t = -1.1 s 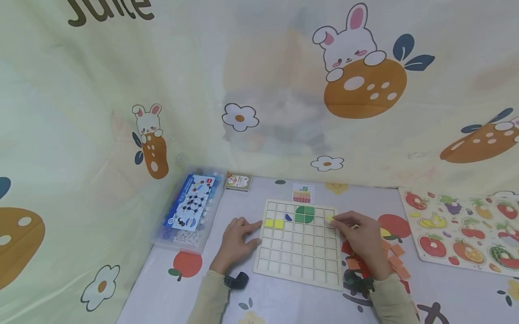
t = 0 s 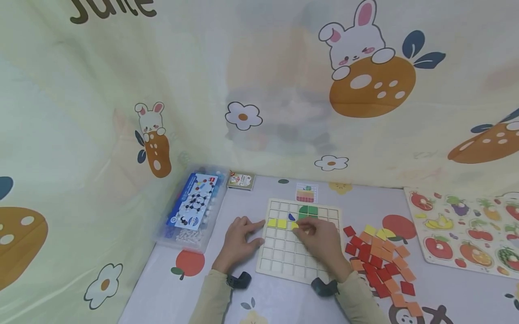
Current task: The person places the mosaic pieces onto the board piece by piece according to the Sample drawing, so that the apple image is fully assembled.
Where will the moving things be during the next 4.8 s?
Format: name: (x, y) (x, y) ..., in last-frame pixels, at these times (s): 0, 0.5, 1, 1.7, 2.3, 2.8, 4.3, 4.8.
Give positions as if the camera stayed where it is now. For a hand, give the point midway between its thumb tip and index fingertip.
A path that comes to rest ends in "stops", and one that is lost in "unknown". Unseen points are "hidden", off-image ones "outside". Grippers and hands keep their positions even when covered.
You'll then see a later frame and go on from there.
yellow square tile: (381, 234) (381, 234) (381, 234) (382, 234) (383, 234) (371, 230) (312, 224) (303, 227)
right hand: (303, 224) (301, 226) (304, 225) (384, 226) (385, 232) (378, 230) (321, 220) (313, 223)

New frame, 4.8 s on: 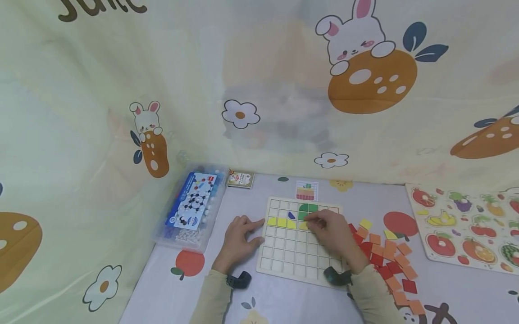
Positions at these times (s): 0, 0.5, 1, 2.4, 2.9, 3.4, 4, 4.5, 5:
yellow square tile: (366, 224) (366, 224) (366, 224) (379, 214) (346, 213) (322, 223) (314, 227) stops
right hand: (313, 221) (314, 224) (326, 220) (377, 211) (351, 211) (328, 221) (322, 227) (323, 226) (359, 217)

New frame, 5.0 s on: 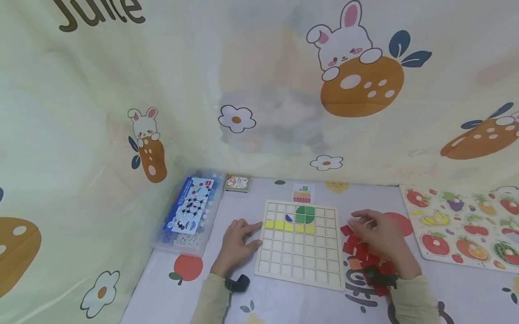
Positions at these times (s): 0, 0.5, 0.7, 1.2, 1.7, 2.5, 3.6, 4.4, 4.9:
yellow square tile: hidden hidden hidden (381, 227) (358, 219) (321, 229) stops
orange square tile: (359, 234) (359, 234) (359, 234) (359, 234) (359, 234) (359, 234) (359, 234) (359, 233) (365, 220)
right hand: (355, 218) (387, 232) (387, 233) (383, 226) (362, 218) (329, 228) (369, 226) (365, 231) (367, 214)

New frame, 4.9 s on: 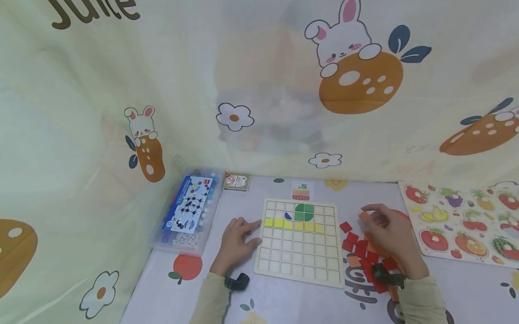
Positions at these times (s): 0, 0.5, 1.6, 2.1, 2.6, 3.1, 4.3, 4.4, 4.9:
orange square tile: (364, 217) (331, 229) (320, 238) stops
orange square tile: hidden hidden hidden hidden (371, 236) (356, 224) (321, 249) stops
right hand: (366, 212) (337, 227) (329, 238) (365, 226) (373, 235) (357, 221) (329, 248) (329, 248) (337, 239)

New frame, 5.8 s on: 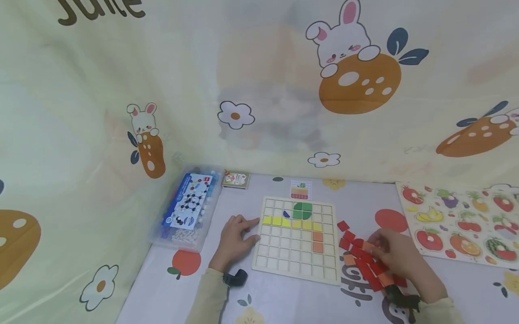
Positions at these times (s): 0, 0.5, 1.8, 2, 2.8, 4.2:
orange square tile: (368, 247) (360, 237) (308, 235) stops
orange square tile: (349, 260) (349, 260) hidden hidden hidden (347, 244)
right hand: (371, 243) (361, 233) (315, 233) (316, 232) (334, 228) (347, 238)

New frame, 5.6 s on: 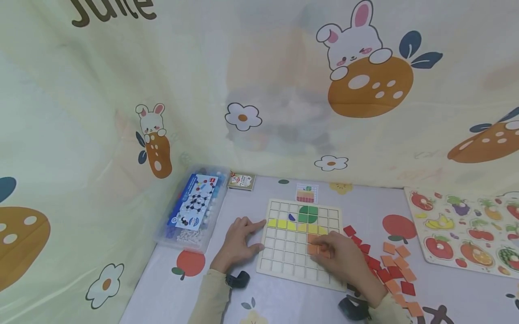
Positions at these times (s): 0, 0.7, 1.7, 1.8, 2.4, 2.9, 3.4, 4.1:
orange square tile: (389, 248) (389, 248) (391, 249) (391, 249) (371, 238) (336, 236) (311, 233) (302, 236)
right hand: (318, 246) (324, 246) (388, 247) (389, 245) (373, 236) (341, 233) (317, 232) (309, 234)

